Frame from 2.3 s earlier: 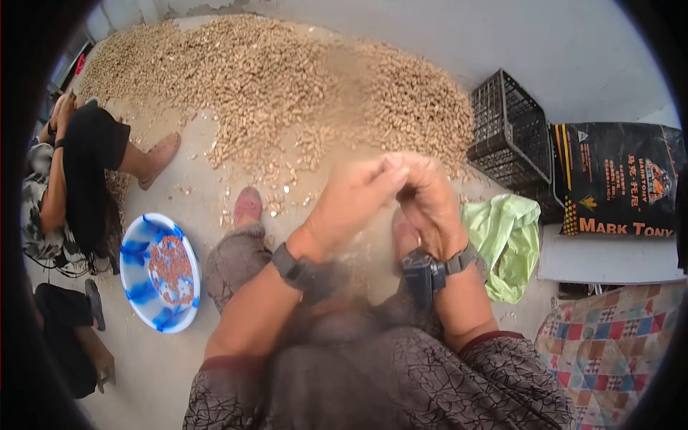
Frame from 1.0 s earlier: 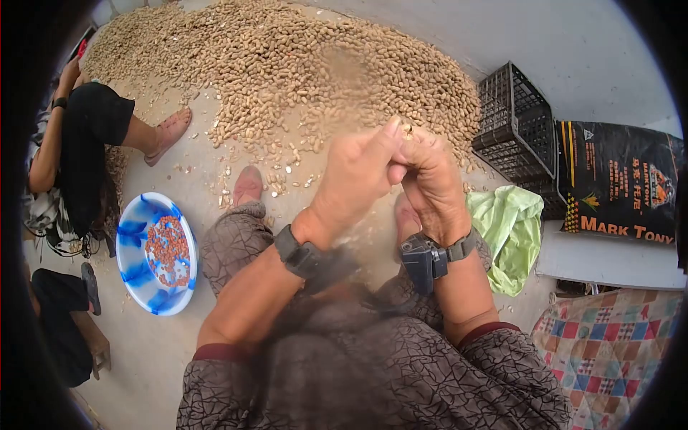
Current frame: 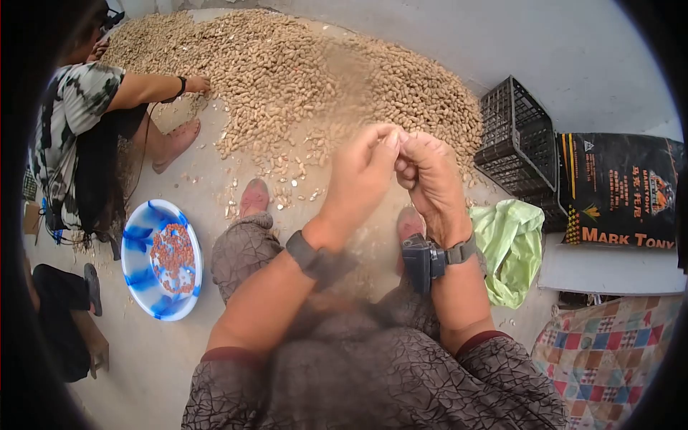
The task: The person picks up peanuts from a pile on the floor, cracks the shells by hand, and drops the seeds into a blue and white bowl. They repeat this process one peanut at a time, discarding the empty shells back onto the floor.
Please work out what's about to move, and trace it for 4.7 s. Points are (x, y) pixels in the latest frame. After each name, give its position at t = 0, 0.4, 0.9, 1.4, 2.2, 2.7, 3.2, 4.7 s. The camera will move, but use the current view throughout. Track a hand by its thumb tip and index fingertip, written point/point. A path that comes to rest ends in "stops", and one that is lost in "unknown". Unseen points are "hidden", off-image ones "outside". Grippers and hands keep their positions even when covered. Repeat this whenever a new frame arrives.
tan peanut pod: hidden hidden (386, 133) (388, 129) (399, 145) (402, 155) hidden (356, 196)
left hand: (391, 135)/(408, 136) (387, 136)/(405, 140) (375, 125)/(392, 127) (370, 112)/(398, 118) (390, 118)/(395, 145) (395, 136)/(400, 159) (356, 183)/(363, 194) (350, 175)/(354, 197)
right hand: (403, 134)/(397, 150) (392, 127)/(390, 146) (404, 133)/(395, 142) (406, 134)/(396, 130) (394, 150)/(399, 146) (416, 151)/(410, 156) (359, 198)/(369, 202) (351, 200)/(357, 196)

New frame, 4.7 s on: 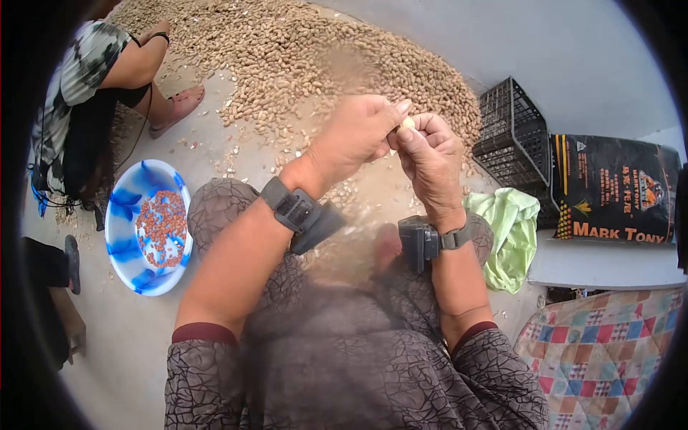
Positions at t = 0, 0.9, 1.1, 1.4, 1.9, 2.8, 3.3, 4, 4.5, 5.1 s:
tan peanut pod: (407, 125) (444, 128) (442, 130) hidden hidden hidden hidden hidden hidden hidden
left hand: (406, 101)/(405, 126) (434, 107)/(436, 132) (425, 101)/(434, 123) (406, 98)/(417, 118) (374, 102)/(364, 112) (371, 85)/(378, 93) (375, 87)/(383, 97) (365, 69)/(377, 80) (358, 66)/(375, 88) (397, 101)/(404, 112)
right hand: (403, 127)/(406, 127) (458, 124)/(448, 122) (454, 124)/(443, 122) (434, 122)/(421, 126) (351, 195)/(355, 204) (344, 222)/(344, 223) (352, 226)/(356, 227) (348, 229)/(352, 231) (398, 115)/(394, 121) (433, 106)/(407, 124)

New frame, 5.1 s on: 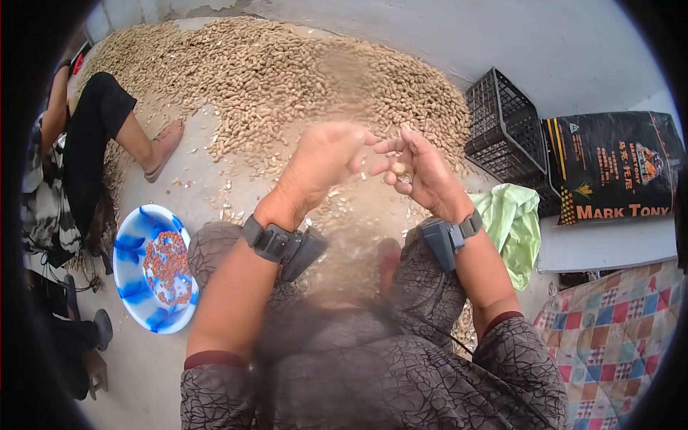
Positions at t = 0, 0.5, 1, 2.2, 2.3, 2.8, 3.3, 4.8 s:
tan peanut pod: (399, 169) (398, 154) (396, 137) (400, 144) (399, 146) (405, 139) (406, 150) (409, 178)
left hand: (363, 133)/(374, 141) (398, 166)/(405, 164) (389, 122)/(402, 134) (393, 140)/(396, 143) (392, 140)/(397, 142) (397, 139)/(400, 145) (403, 137)/(404, 153) (404, 157)/(407, 184)
right hand: (405, 126)/(382, 149) (405, 137)/(375, 154) (412, 142)/(397, 146) (405, 153)/(400, 149) (406, 152)/(400, 150) (404, 151)/(402, 142) (396, 164)/(401, 151) (417, 177)/(410, 176)

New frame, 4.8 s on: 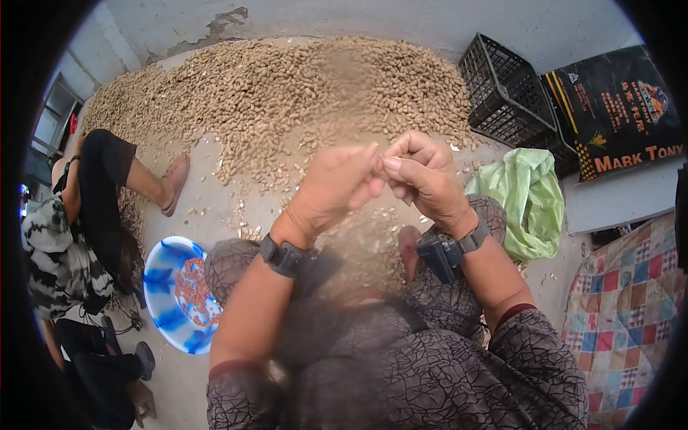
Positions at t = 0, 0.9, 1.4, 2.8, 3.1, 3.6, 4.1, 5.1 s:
left hand: (372, 143)/(384, 170) (373, 149)/(384, 173) (386, 161)/(391, 177) (221, 121)/(235, 121) (216, 126)/(230, 122) (236, 112)/(252, 109) (244, 110)/(258, 108) (248, 110)/(262, 113)
right hand: (390, 160)/(385, 161) (391, 166)/(392, 166) (397, 165)/(397, 168) (325, 161)/(331, 155) (313, 154)/(320, 152) (316, 159)/(315, 156) (338, 150)/(334, 148) (322, 138)/(324, 134)

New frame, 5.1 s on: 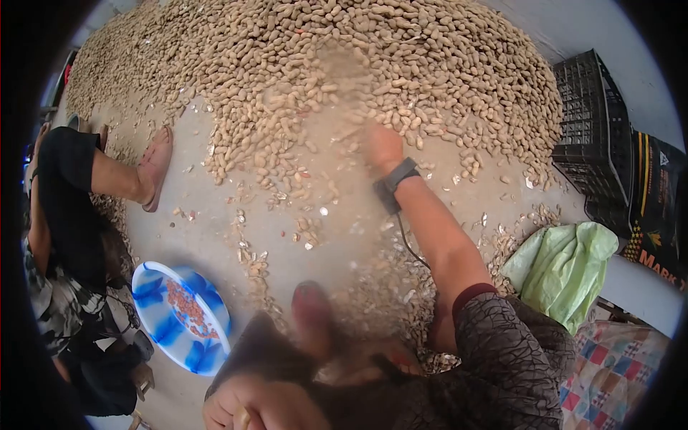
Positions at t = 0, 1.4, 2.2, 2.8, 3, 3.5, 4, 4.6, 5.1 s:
tan peanut pod: hidden hidden (454, 424) outside outside hidden hidden hidden outside
handful of unshelled peanuts: hidden hidden (473, 426) outside hidden hidden hidden hidden outside
left hand: (234, 411)/outside (248, 417)/outside outside outside outside outside outside outside outside
right hand: (369, 139)/(373, 131) (397, 145)/(402, 144) outside/(400, 405) outside outside outside outside outside outside

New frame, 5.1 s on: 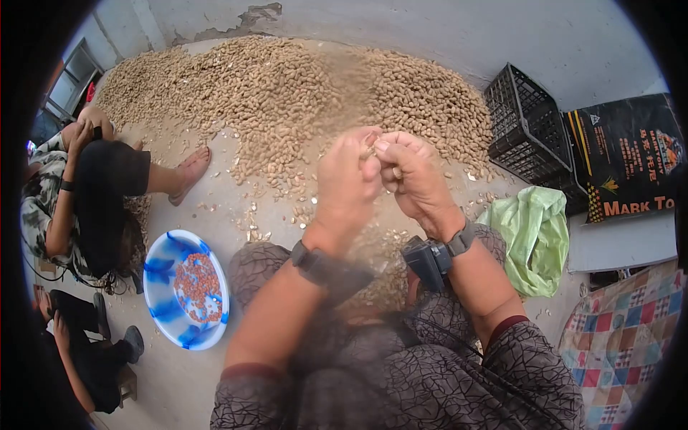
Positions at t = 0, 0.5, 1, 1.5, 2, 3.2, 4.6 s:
tan peanut pod: (370, 148) (383, 149) (375, 144) (380, 139) hidden hidden hidden
tan peanut pod: hidden hidden hidden hidden (375, 159) (392, 148) (401, 155)
handful of unshelled peanuts: (396, 173) (397, 165) (398, 157) hidden hidden (417, 181) (425, 192)
left hand: (354, 135)/(373, 133) (370, 136)/(379, 145) (358, 139)/(372, 152) (360, 143)/(375, 151) (359, 141)/(378, 157) (394, 155)/(395, 146) (392, 155)/(394, 156)
right hand: (383, 143)/(374, 150) (388, 147)/(387, 153) (382, 153)/(386, 142) (387, 145)/(386, 139) (392, 161)/(392, 158) (405, 149)/(403, 156) (403, 167)/(406, 173)

